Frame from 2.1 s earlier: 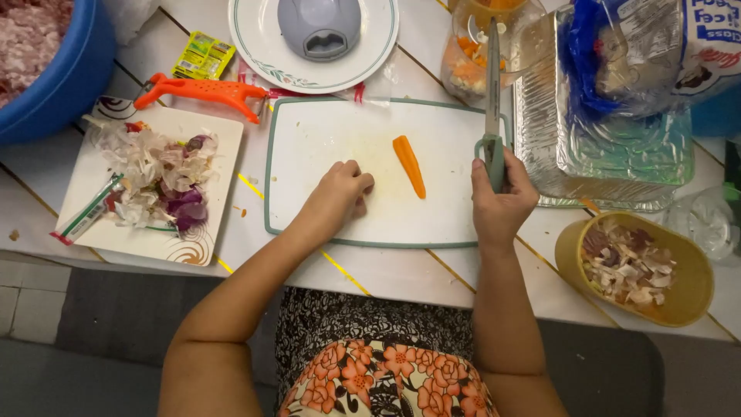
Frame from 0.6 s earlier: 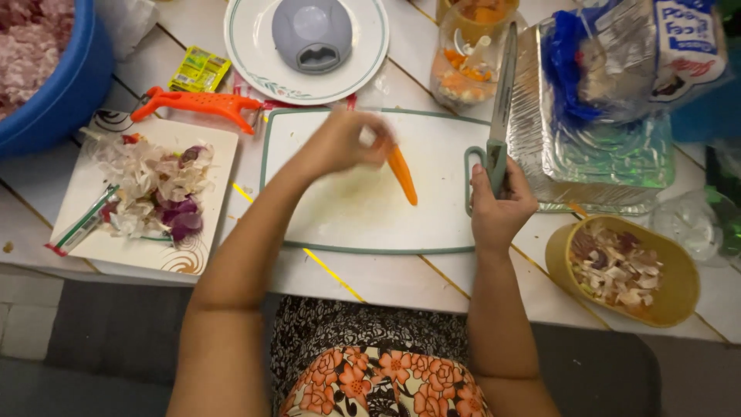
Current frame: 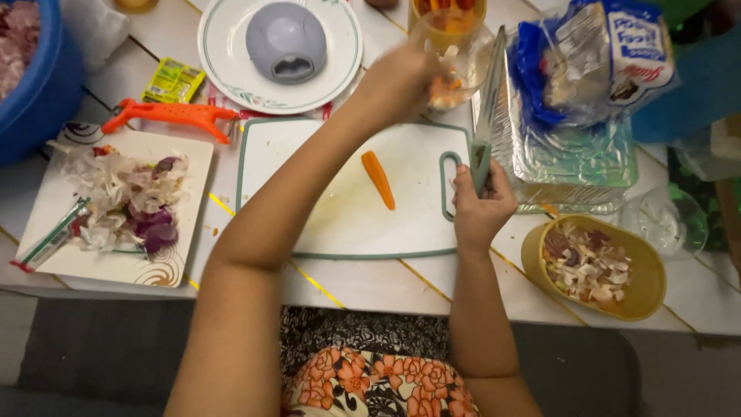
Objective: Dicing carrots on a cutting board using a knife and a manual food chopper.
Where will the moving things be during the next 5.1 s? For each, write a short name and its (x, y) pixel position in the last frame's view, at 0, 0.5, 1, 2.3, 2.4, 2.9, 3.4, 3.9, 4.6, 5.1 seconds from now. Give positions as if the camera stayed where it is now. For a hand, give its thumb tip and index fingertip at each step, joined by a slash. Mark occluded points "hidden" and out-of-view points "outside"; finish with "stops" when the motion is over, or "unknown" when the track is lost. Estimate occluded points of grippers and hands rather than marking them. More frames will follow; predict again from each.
green-handled knife: (485, 122) (401, 189) (355, 220) (363, 228) (363, 228) (374, 225) (367, 225) (407, 214) (378, 229) (374, 229)
tapered carrot piece: (379, 180) (348, 227) (352, 215) (352, 215) (352, 215) (352, 215) (352, 215) (352, 212) (343, 208) (343, 210)
left hand: (421, 86)/(446, 80) (346, 225)/(353, 221) (300, 190)/(309, 168) (370, 162)/(394, 146) (371, 164)/(399, 146) (377, 158)/(404, 138) (351, 165)/(362, 144) (347, 219)/(347, 208) (341, 219)/(342, 212) (342, 223)/(340, 215)
right hand: (464, 166)/(471, 160) (411, 229)/(418, 200) (377, 258)/(366, 231) (382, 263)/(364, 234) (381, 263)/(364, 237) (390, 256)/(379, 225) (382, 256)/(374, 223) (422, 258)/(421, 227) (398, 272)/(386, 240) (395, 273)/(381, 241)

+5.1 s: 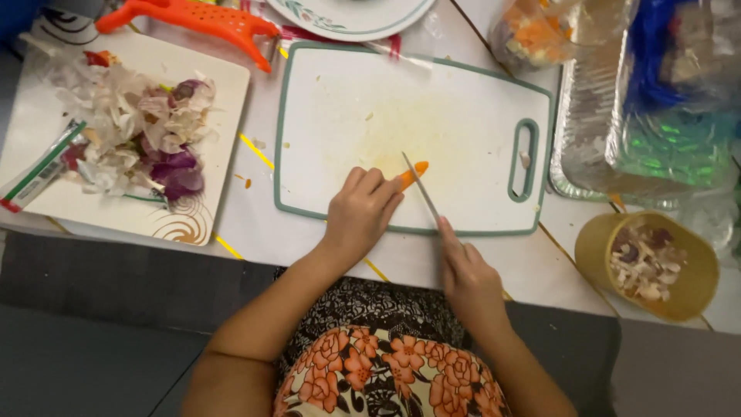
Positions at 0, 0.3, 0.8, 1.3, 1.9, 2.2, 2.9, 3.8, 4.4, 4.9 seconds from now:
green-handled knife: (431, 205) (433, 196) (424, 197) (418, 193) (398, 187) (406, 209) (392, 204) (394, 212) (401, 210) (409, 209)
left hand: (399, 194)/(399, 185) (400, 193)/(398, 182) (400, 193)/(397, 183) (405, 197)/(393, 184) (379, 202)/(380, 195) (380, 202)/(379, 197) (381, 198)/(377, 197) (374, 198)/(369, 187) (375, 197)/(371, 179) (379, 195)/(378, 183)
right hand: (447, 256)/(440, 221) (452, 249)/(448, 214) (440, 246)/(431, 212) (434, 241)/(430, 208) (420, 235)/(404, 204) (427, 259)/(416, 228) (416, 252)/(400, 219) (416, 264)/(409, 231) (422, 264)/(418, 230) (429, 262)/(427, 227)

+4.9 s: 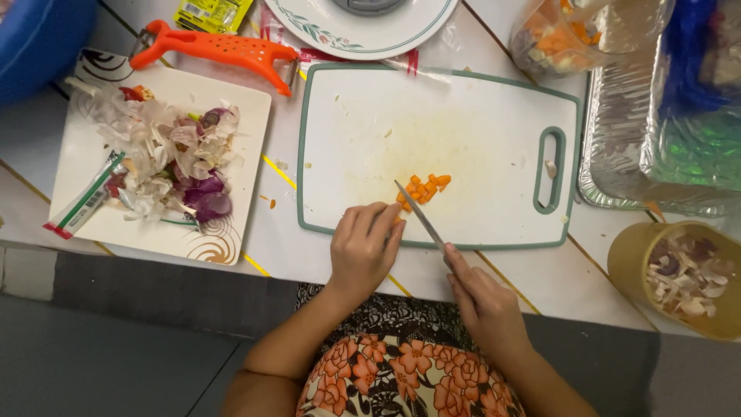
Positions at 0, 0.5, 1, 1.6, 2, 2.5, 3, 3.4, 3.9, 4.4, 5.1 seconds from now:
green-handled knife: (430, 229) (419, 241) (414, 236) (419, 230) (491, 210) (466, 230) (525, 211) (543, 197) (554, 202) (558, 205) (547, 209)
tapered carrot piece: (419, 192) (415, 196) (414, 195) (421, 197) (434, 195) (440, 190) stops
left hand: (399, 217)/(398, 206) (395, 224)/(392, 208) (394, 224)/(391, 219) (394, 219)/(393, 217) (426, 216)/(425, 178) (447, 201)/(438, 176) (442, 185)/(440, 185) (443, 178)/(432, 182) outside outside (456, 175)/(459, 152)
right hand: (452, 281)/(449, 248) (441, 292)/(438, 258) (438, 286)/(429, 254) (444, 272)/(435, 235) (501, 262)/(506, 222) (482, 270)/(480, 232) (531, 254)/(539, 217) (537, 239)/(555, 206) (549, 243)/(568, 208) (552, 247)/(570, 207) (546, 250)/(561, 218)

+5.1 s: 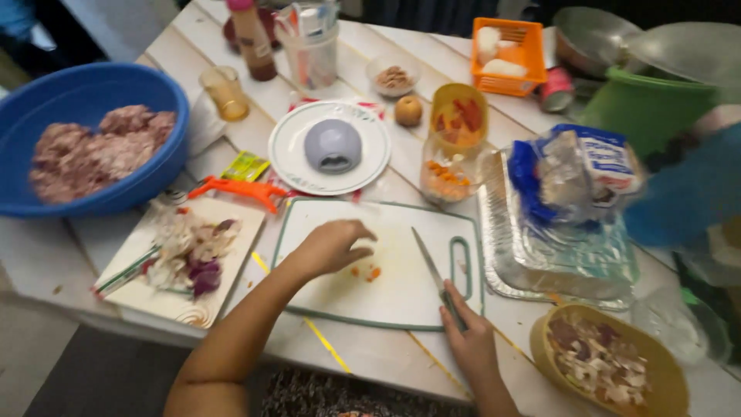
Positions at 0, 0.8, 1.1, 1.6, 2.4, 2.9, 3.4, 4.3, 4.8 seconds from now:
green-handled knife: (437, 278) (433, 282) (430, 283) (429, 284) (423, 286) (421, 285) (429, 280) (439, 285) (441, 278)
left hand: (370, 253)/(374, 240) (351, 280)/(363, 262) (374, 283)/(381, 257) (360, 282)/(366, 279) (377, 281)/(367, 280) (375, 270)/(364, 278) (377, 138)/(370, 155) (469, 145)/(471, 146) (194, 263)/(192, 239)
right hand: (444, 312)/(447, 284) (438, 315)/(442, 293) (431, 313)/(435, 287) (433, 313)/(434, 286) (431, 316)/(430, 291) (430, 320)/(430, 292) (436, 314)/(440, 287) (441, 317)/(445, 293) (436, 311)/(445, 286)

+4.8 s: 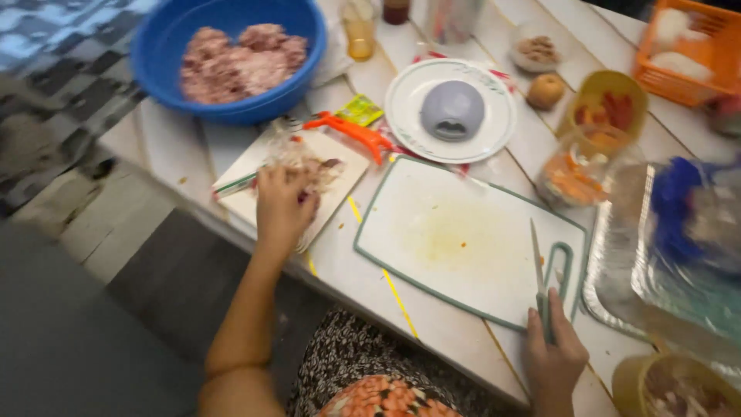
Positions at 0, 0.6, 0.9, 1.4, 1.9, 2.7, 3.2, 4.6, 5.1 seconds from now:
green-handled knife: (540, 281) (574, 236) (609, 203) (525, 279) (498, 268) stops
left hand: (313, 194)/(316, 171) (449, 227)/(462, 215) (430, 216)/(440, 209) (433, 221)/(443, 218) (430, 217)/(439, 215) (413, 215)/(423, 211) (414, 211)/(424, 211) (411, 204)/(419, 201) (410, 207)/(419, 201)
right hand: (534, 314)/(554, 293) (571, 276)/(585, 252) (619, 229)/(625, 212) (529, 314)/(542, 291) (584, 313)/(594, 295) (400, 198)/(401, 178) (698, 28)/(693, 13) (591, 121)/(583, 131) (613, 119)/(610, 113)

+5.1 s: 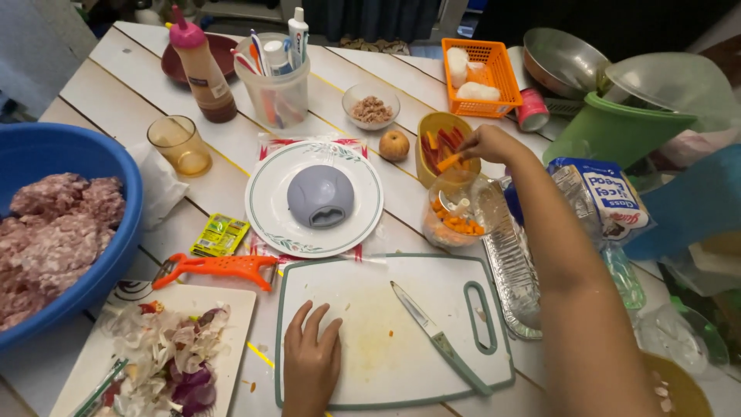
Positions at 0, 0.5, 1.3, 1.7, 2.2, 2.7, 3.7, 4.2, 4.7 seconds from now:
short carrot stick: hidden hidden (447, 152) (462, 132) (424, 161) (372, 325) (372, 330) (345, 366) (393, 364)
long carrot stick: (450, 162) (459, 142) (448, 149) (464, 124) (426, 148) (383, 301) (442, 308) (342, 295) (350, 298)
left hand: (331, 332)/(337, 323) (332, 334)/(340, 325) (336, 332)/(339, 326) (335, 331)/(336, 328) (331, 327)/(323, 317) (355, 339)/(357, 330) (360, 341)/(368, 325) (331, 364)/(339, 365) (383, 356)/(389, 355)
right hand: (463, 159)/(458, 153) (466, 125)/(464, 128) (454, 161)/(455, 157) (459, 139)/(472, 139) (424, 182)/(418, 160) (381, 325)/(376, 301) (438, 330)/(443, 308) (358, 307)/(346, 281) (466, 373)/(460, 344)

